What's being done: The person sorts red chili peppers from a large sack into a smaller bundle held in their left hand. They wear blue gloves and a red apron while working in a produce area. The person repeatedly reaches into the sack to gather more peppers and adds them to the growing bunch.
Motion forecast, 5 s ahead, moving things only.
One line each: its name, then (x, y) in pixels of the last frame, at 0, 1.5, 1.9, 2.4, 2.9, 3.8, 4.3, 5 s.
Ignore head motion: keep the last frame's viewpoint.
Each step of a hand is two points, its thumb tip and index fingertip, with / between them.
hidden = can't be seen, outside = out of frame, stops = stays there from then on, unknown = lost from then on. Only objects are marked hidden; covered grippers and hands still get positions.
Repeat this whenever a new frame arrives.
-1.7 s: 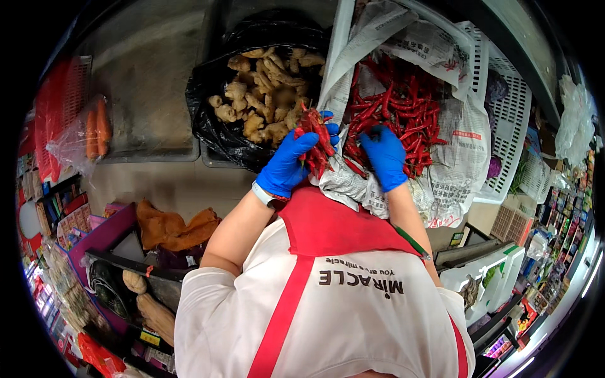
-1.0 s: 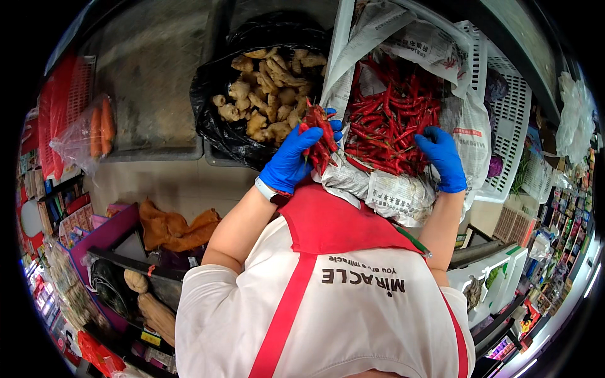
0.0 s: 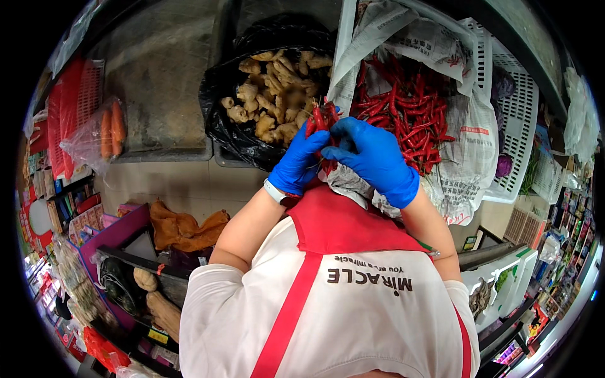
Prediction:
left hand: (324, 133)/(333, 115) (313, 131)/(330, 114) (314, 129)/(331, 112) (316, 129)/(332, 114) (316, 129)/(332, 114) (309, 127)/(327, 115) (312, 127)/(328, 114) unknown
right hand: (331, 152)/(338, 134) (385, 131)/(388, 127) (378, 138)/(382, 135) (358, 153)/(365, 151) (390, 152)/(391, 151) (412, 151)/(415, 145) (407, 133)/(411, 129) (409, 124)/(413, 124)

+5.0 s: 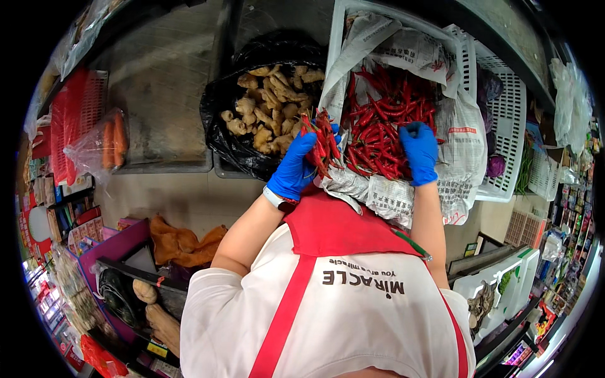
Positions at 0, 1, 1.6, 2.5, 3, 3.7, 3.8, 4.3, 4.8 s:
right hand: (399, 130)/(403, 129) (405, 141)/(409, 136) (403, 140)/(407, 136) (421, 106)/(421, 97) (431, 120)/(433, 116) (328, 192)/(327, 172) (345, 199)/(345, 174) (419, 117)/(419, 111) (415, 127)/(418, 119)

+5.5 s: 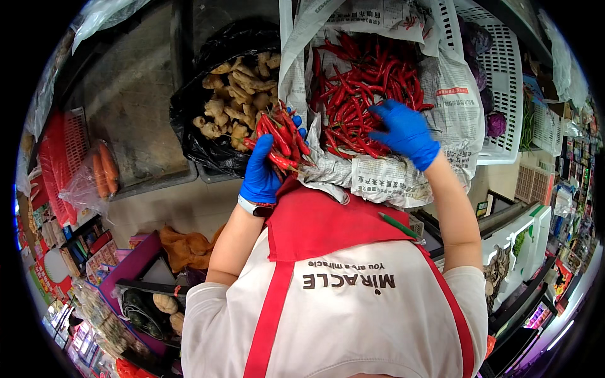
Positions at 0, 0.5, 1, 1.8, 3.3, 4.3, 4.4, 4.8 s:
right hand: (377, 132)/(374, 106) (372, 115)/(373, 101) (343, 138)/(352, 137) (298, 158)/(305, 142) (342, 123)/(339, 117) (309, 122)/(301, 115) (358, 93)/(350, 86) (369, 136)/(372, 128)

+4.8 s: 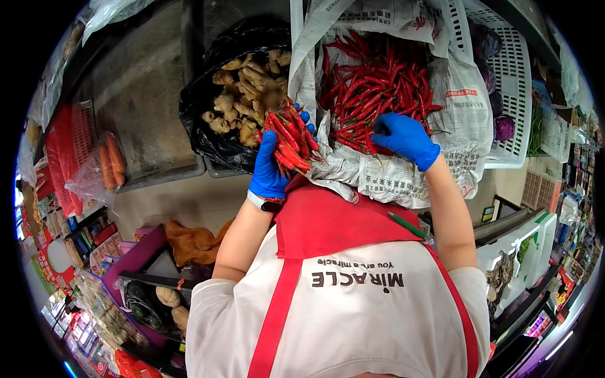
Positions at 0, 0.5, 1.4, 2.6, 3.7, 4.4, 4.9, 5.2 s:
left hand: (268, 133)/(289, 113) (270, 134)/(291, 115) (272, 131)/(298, 113) (253, 137)/(293, 115) (263, 131)/(297, 111) stops
right hand: (378, 136)/(381, 127) (374, 140)/(382, 136) (375, 106)/(376, 97) (324, 89)/(319, 77) (367, 135)/(368, 129) (375, 122)/(375, 112) (366, 142)/(364, 139) (362, 145)/(360, 139)

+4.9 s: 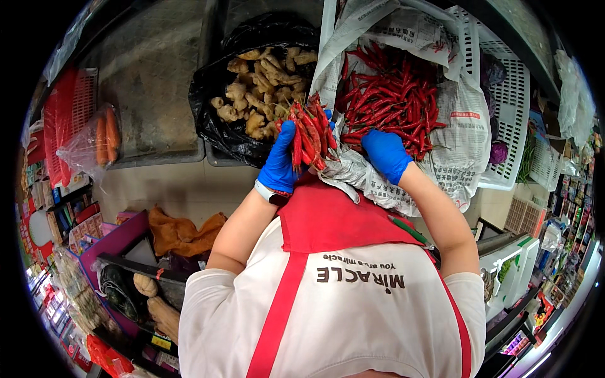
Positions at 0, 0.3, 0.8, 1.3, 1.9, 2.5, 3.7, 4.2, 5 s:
right hand: (370, 149)/(368, 146) (366, 152)/(364, 146) (360, 148)/(360, 143) (370, 142)/(372, 136) (372, 143)/(372, 141) (312, 146)/(316, 137) (373, 156)/(378, 151) (354, 144)/(358, 145) (397, 109)/(399, 101)

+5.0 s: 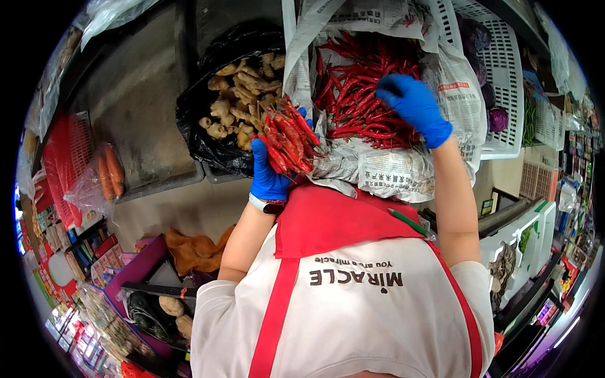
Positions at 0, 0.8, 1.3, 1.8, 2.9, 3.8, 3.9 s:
right hand: (378, 95)/(379, 86) (326, 131)/(335, 121) (328, 124)/(332, 114) (345, 119)/(352, 109) (349, 119)/(353, 113) (308, 152)/(313, 142) (305, 153)/(310, 143)

